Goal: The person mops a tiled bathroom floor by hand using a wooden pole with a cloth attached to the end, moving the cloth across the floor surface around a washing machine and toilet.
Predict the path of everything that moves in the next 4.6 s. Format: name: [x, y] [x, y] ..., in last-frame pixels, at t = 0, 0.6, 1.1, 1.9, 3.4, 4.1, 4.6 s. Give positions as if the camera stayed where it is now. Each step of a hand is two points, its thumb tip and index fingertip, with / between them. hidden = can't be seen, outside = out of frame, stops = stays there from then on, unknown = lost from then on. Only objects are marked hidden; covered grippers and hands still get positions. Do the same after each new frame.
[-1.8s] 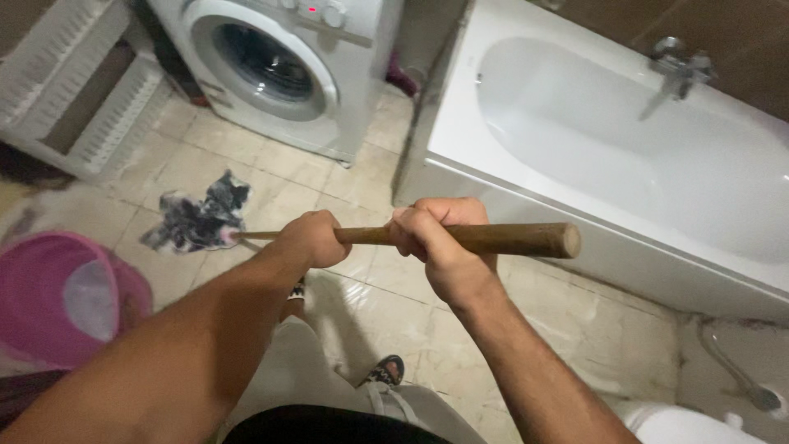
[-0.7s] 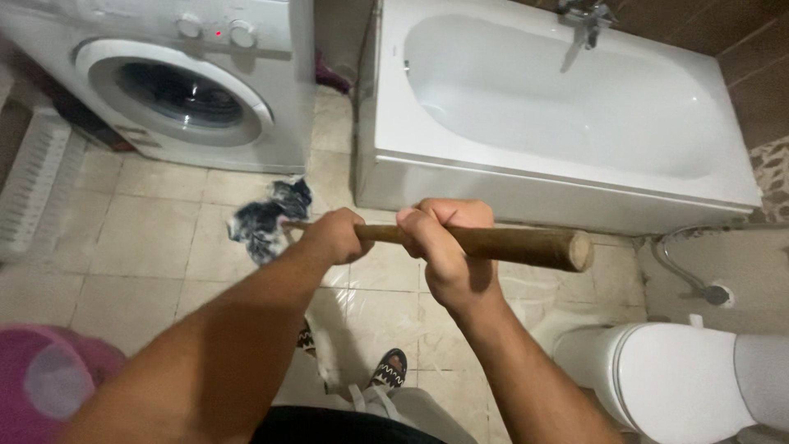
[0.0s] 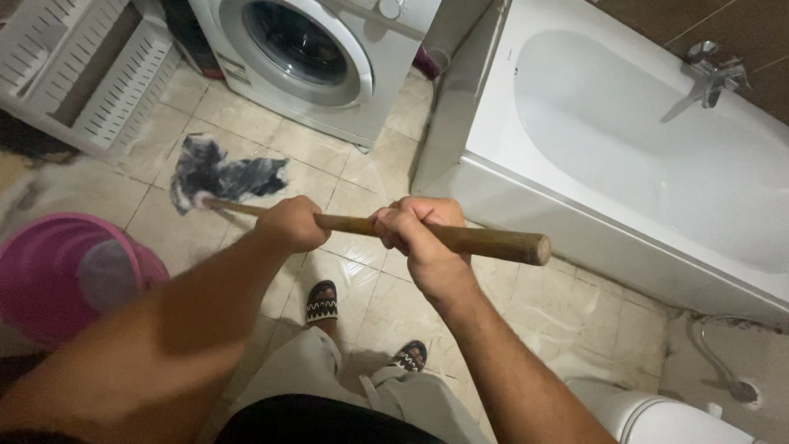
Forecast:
wooden-handled mop with dark cloth head: [341, 223] [421, 268] [618, 339] [600, 333] [676, 392] [646, 363] [457, 266]
left hand: [323, 235]/[317, 235] [395, 274]/[386, 269] [554, 318]/[541, 318] [545, 319]/[523, 324] [599, 357]/[588, 367] [581, 344]/[561, 344] [428, 267]/[417, 261]
right hand: [388, 212]/[396, 246] [499, 258]/[500, 295] [784, 384]/[780, 430] [741, 356]/[744, 411] outside outside [539, 278]/[544, 314]

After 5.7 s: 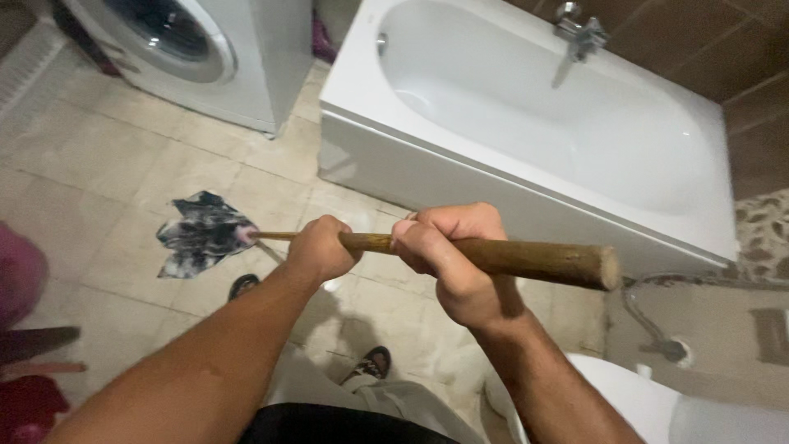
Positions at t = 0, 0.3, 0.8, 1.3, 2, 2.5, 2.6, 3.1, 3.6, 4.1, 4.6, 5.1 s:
wooden-handled mop with dark cloth head: [366, 243] [479, 281] [406, 264] [210, 219] [280, 260] [452, 279] [483, 283] [517, 304] [370, 271] [236, 255] [291, 277] [526, 310]
left hand: [359, 251]/[351, 257] [455, 281]/[444, 292] [393, 280]/[384, 284] [227, 242]/[222, 245] [285, 281]/[273, 283] [430, 280]/[420, 290] [457, 282]/[448, 290] [489, 308]/[476, 310] [363, 283]/[355, 280] [244, 278]/[237, 275] [293, 298]/[282, 299] [493, 302]/[482, 305]
right hand: [409, 230]/[427, 277] [561, 278]/[573, 337] [473, 246]/[485, 295] [208, 169]/[226, 202] [311, 203]/[332, 240] [524, 277]/[536, 330] [559, 281]/[574, 339] [612, 294]/[622, 355] [425, 241]/[437, 285] [256, 205]/[273, 233] [321, 228]/[341, 268] [632, 328]/[625, 375]

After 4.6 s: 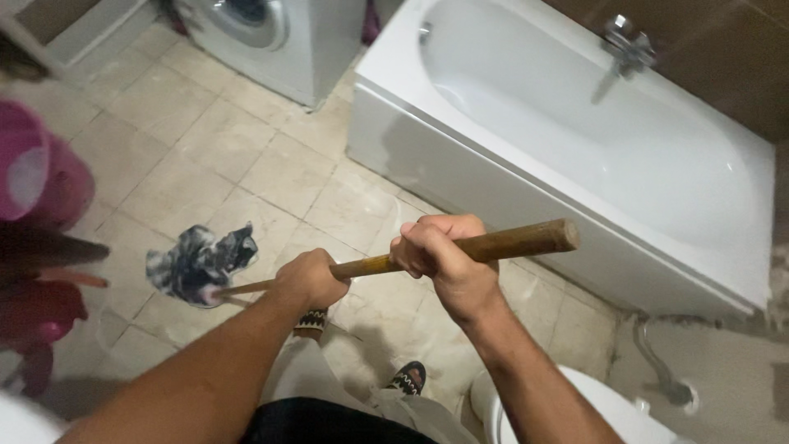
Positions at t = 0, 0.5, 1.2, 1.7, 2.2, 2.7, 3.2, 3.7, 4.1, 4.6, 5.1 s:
wooden-handled mop with dark cloth head: [356, 268] [595, 336] [609, 373] [457, 295] [361, 292] [498, 334] [695, 411] [649, 402] [489, 337] [356, 331] [542, 376]
left hand: [345, 286]/[331, 284] [545, 319]/[531, 320] [555, 365]/[540, 348] [427, 289]/[418, 285] [344, 298]/[334, 288] [463, 329]/[451, 331] [628, 385]/[604, 390] [585, 385]/[569, 383] [460, 330]/[447, 334] [350, 330]/[336, 333] [503, 354]/[487, 364]
right hand: [413, 228]/[429, 271] [746, 382]/[729, 427] [758, 416]/outside [523, 316]/[548, 362] [407, 292]/[431, 327] [604, 345]/[610, 397] outside outside [587, 333]/[583, 391] [409, 306]/[419, 353] [689, 407]/outside

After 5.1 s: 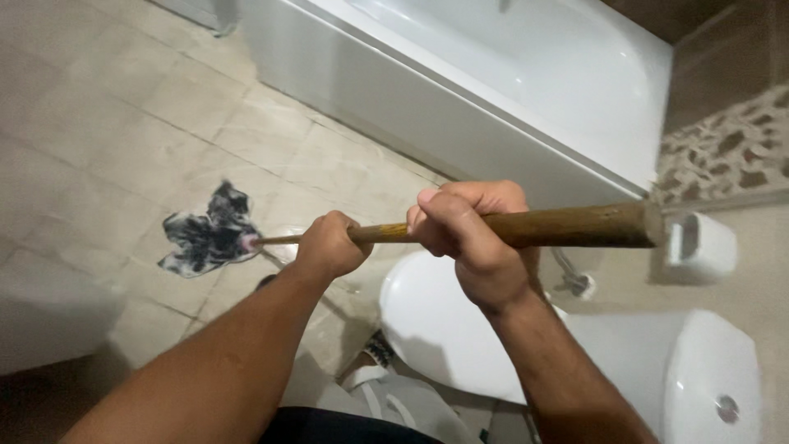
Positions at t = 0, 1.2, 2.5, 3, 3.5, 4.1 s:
wooden-handled mop with dark cloth head: [375, 233] [356, 257] [517, 230] [580, 264] [444, 214] [246, 142]
left hand: [371, 239]/[359, 252] [346, 267]/[338, 270] [498, 240]/[488, 246] [539, 278]/[529, 272] [422, 232]/[414, 226] [279, 159]/[267, 159]
right hand: [434, 196]/[446, 252] [397, 225]/[419, 266] [591, 215]/[591, 272] [702, 235]/[699, 289] [534, 180]/[533, 221] [240, 113]/[248, 147]

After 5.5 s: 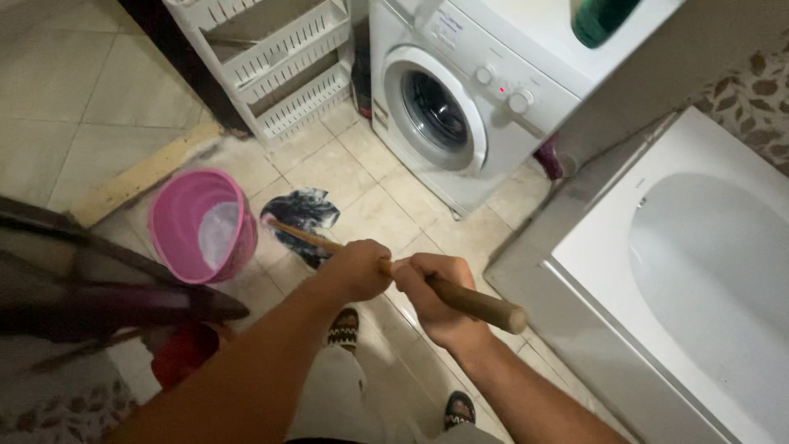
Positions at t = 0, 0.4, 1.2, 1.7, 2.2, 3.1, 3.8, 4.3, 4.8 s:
wooden-handled mop with dark cloth head: [387, 268] [305, 187] [381, 252] [584, 375] [529, 320] [367, 190] [492, 349] outside outside
left hand: [391, 270]/[382, 277] [323, 200]/[308, 202] [369, 260]/[356, 254] [531, 348]/[512, 349] [503, 313]/[481, 311] [365, 199]/[342, 199] [464, 336]/[449, 332] outside [528, 419]/[511, 415]
right hand: [397, 267]/[396, 289] [294, 168]/[301, 197] [417, 255]/[416, 292] outside [614, 360]/[602, 414] [388, 184]/[385, 210] [600, 406]/outside outside outside

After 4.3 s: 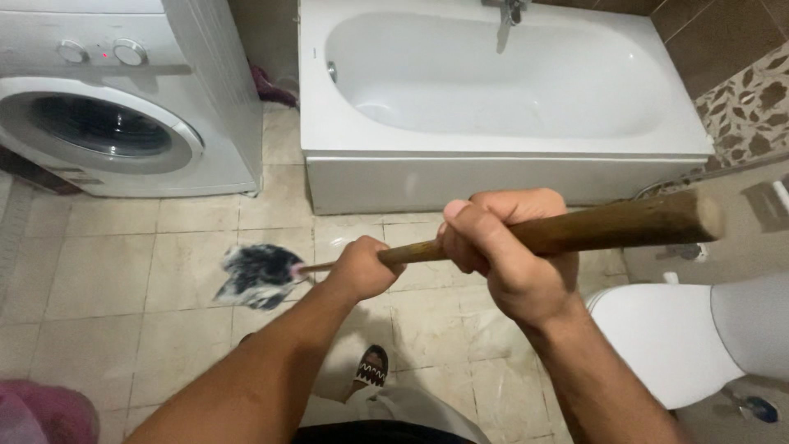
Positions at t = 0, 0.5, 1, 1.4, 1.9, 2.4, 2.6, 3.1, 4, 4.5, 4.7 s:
wooden-handled mop with dark cloth head: [404, 254] [315, 249] [123, 256] [75, 287] [214, 251] [349, 227] [338, 225] [193, 192] [68, 238] [261, 246] [341, 253]
left hand: [402, 265]/[393, 281] [324, 266]/[316, 276] [154, 277]/[151, 288] [122, 310]/[119, 317] [242, 267]/[236, 274] [364, 239]/[354, 248] [356, 240]/[344, 247] [231, 216]/[227, 222] [120, 254]/[111, 266] [279, 259]/[274, 263] [343, 260]/[337, 265]
right hand: [462, 210]/[470, 269] [345, 204]/[360, 256] [108, 206]/[119, 241] [21, 233]/[39, 263] [203, 198]/[231, 245] [336, 199]/[361, 257] [324, 194]/[335, 247] [127, 146]/[151, 198] outside/[38, 227] [264, 221]/[295, 262] [364, 236]/[397, 284]

